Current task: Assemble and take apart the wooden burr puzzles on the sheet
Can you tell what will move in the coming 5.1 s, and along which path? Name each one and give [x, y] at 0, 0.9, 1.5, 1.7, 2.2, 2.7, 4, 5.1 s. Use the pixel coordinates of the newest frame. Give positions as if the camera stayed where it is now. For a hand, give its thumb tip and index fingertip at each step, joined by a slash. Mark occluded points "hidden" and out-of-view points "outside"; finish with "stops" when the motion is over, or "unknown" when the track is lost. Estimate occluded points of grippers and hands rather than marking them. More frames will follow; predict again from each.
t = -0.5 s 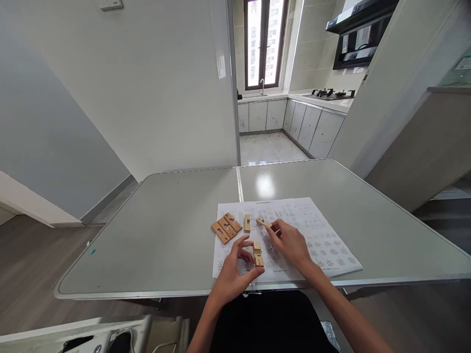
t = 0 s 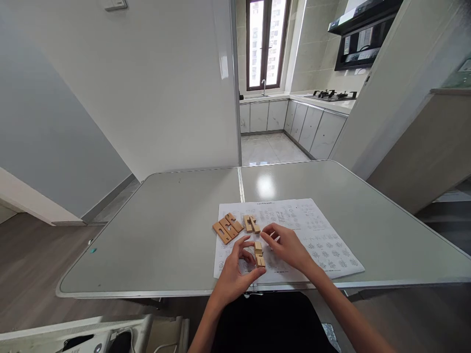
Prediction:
light wooden notched block: [260, 255] [269, 234] [256, 218] [249, 216] stops
left hand: [263, 269]/[251, 236] [267, 273]/[253, 237] [264, 268]/[257, 242] [264, 267]/[257, 242] [262, 262]/[262, 248] stops
right hand: [262, 233]/[263, 237] [269, 245]/[266, 227] [252, 228]/[249, 218] [250, 223]/[243, 214] [267, 245]/[263, 241] [274, 252]/[270, 253] stops

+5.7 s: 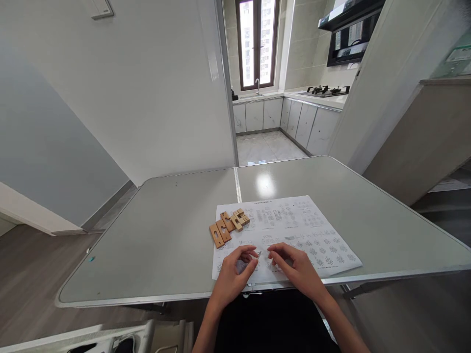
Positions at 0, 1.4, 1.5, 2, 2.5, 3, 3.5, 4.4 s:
dark wooden slotted plank marked 2: [216, 235] [223, 233] [223, 233] [221, 236] hidden hidden hidden [237, 257]
dark wooden notched plank: [223, 230] [226, 229] [226, 229] [225, 233] [225, 238] [239, 250] [250, 251] [251, 251]
dark wooden notched plank marked 3: [227, 222] [230, 225] [230, 225] [229, 228] [229, 232] [245, 247] [257, 247] [261, 252]
left hand: [258, 258]/[259, 249] [237, 233]/[227, 213] [237, 233]/[227, 213] [235, 237]/[225, 216] [234, 239]/[226, 219] [250, 253]/[242, 227] [264, 260]/[254, 230] [248, 273]/[240, 238]
right hand: [271, 252]/[267, 253] [272, 252]/[268, 253] [272, 252]/[268, 253] [272, 252]/[268, 253] [272, 252]/[268, 254] [272, 252]/[268, 253] [272, 252]/[268, 253] [265, 265]/[260, 254]

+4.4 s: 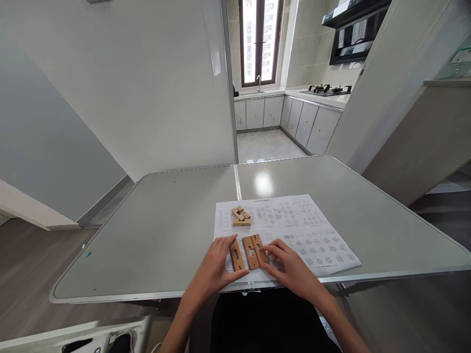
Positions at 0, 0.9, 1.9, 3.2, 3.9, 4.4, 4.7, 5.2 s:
dark wooden slotted plank marked 2: [235, 255] [233, 249] [241, 269] [263, 304] [270, 307] [272, 311] [269, 311] [271, 285]
dark wooden notched plank marked 3: [260, 250] [247, 277] [250, 279] [248, 290] [253, 291] [255, 295] [255, 296] [261, 274]
left hand: [246, 271]/[240, 236] [215, 250]/[237, 234] [230, 293]/[242, 245] outside/[253, 267] outside/[253, 255] outside/[253, 260] outside/[253, 262] [264, 330]/[249, 249]
right hand: [264, 263]/[259, 253] [252, 313]/[249, 284] [265, 305]/[256, 277] [269, 302]/[262, 291] [274, 299]/[267, 293] [277, 305]/[270, 304] [277, 307]/[269, 306] [278, 282]/[272, 282]

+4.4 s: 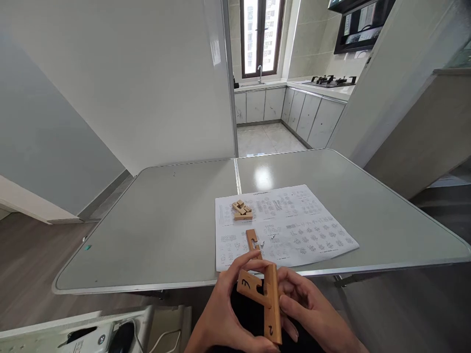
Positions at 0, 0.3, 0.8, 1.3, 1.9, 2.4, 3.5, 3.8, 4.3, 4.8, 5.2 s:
dark wooden slotted plank marked 2: [272, 303] [269, 303] [271, 277] [280, 244] [278, 244] [273, 250] [284, 254] [286, 254] [285, 255] [284, 254] [281, 245]
dark wooden notched plank: [253, 243] [253, 243] [253, 243] [254, 245] [249, 243] [281, 245] [280, 245] [281, 246] [280, 246] [279, 248] [277, 251]
dark wooden notched plank marked 3: [255, 287] [255, 288] [261, 267] [270, 241] [269, 243] [267, 246] [272, 247] stops
left hand: outside/[253, 253] outside/[253, 255] [264, 321]/[249, 242] [262, 274]/[254, 230] [254, 257]/[241, 222] [289, 271]/[276, 220] [288, 270]/[285, 228] [289, 271]/[284, 229] [287, 270]/[285, 231] [285, 272]/[284, 231] [285, 274]/[283, 235]
right hand: [277, 297]/[270, 296] [277, 299]/[269, 298] [278, 275]/[272, 275] [286, 244]/[282, 244] [283, 246]/[278, 242] [285, 248]/[278, 244] [284, 249]/[278, 246] [285, 249]/[279, 247] [285, 250]/[280, 250] stops

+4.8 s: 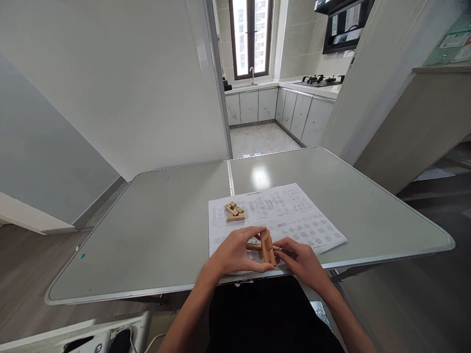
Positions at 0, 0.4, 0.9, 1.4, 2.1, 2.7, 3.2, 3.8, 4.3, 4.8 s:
dark wooden slotted plank marked 2: [272, 254] [269, 245] [264, 244] [269, 236] [297, 199] stops
dark wooden notched plank: [266, 248] [266, 251] [263, 253] [268, 244] [299, 203] stops
dark wooden notched plank marked 3: [260, 247] [261, 246] [263, 246] [267, 237] [298, 197] stops
light wooden notched block: [235, 218] [235, 218] [235, 218] [235, 218] [235, 218] [235, 218] [235, 218] [239, 220] [261, 238] [255, 240]
light wooden notched block: [232, 210] [232, 210] [232, 210] [232, 210] [232, 210] [232, 210] [232, 210] [237, 212] [245, 220] [255, 229]
light wooden notched block: [238, 208] [238, 208] [238, 208] [238, 208] [238, 208] [238, 208] [238, 208] [239, 209] [269, 232] [271, 234]
left hand: [274, 271]/[273, 231] [274, 273]/[272, 235] [268, 268]/[268, 234] [247, 253]/[244, 229] [228, 255]/[227, 234] [225, 250]/[226, 237] [237, 228]/[231, 210] [246, 217]/[236, 198] [274, 247]/[271, 217] [257, 247]/[250, 234]
right hand: [274, 250]/[271, 250] [274, 251]/[272, 251] [274, 249]/[272, 250] [278, 238]/[279, 240] [303, 195]/[307, 197] [307, 207]/[314, 206] [282, 239]/[282, 242] stops

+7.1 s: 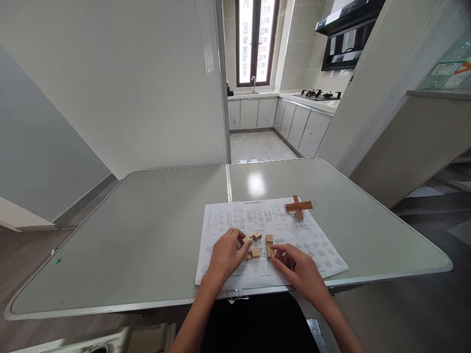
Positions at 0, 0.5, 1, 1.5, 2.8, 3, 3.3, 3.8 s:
light wooden notched block: [252, 237] [237, 232] [238, 237] [248, 243] [227, 249] stops
light wooden notched block: [270, 246] [248, 243] [228, 244] [221, 245] [225, 243] [226, 243] [226, 245] [228, 248]
left hand: [251, 240]/[247, 243] [233, 236]/[237, 240] [221, 242]/[230, 251] [225, 248]/[232, 247] [229, 255]/[232, 247] [230, 256]/[233, 248] [231, 258]/[229, 242] [233, 264]/[228, 240]
right hand: [272, 257]/[270, 250] [254, 256]/[251, 248] [234, 256]/[230, 246] [241, 251]/[239, 251] [232, 250]/[230, 246] [232, 250]/[233, 245] [231, 252]/[231, 248] [231, 251]/[235, 247]

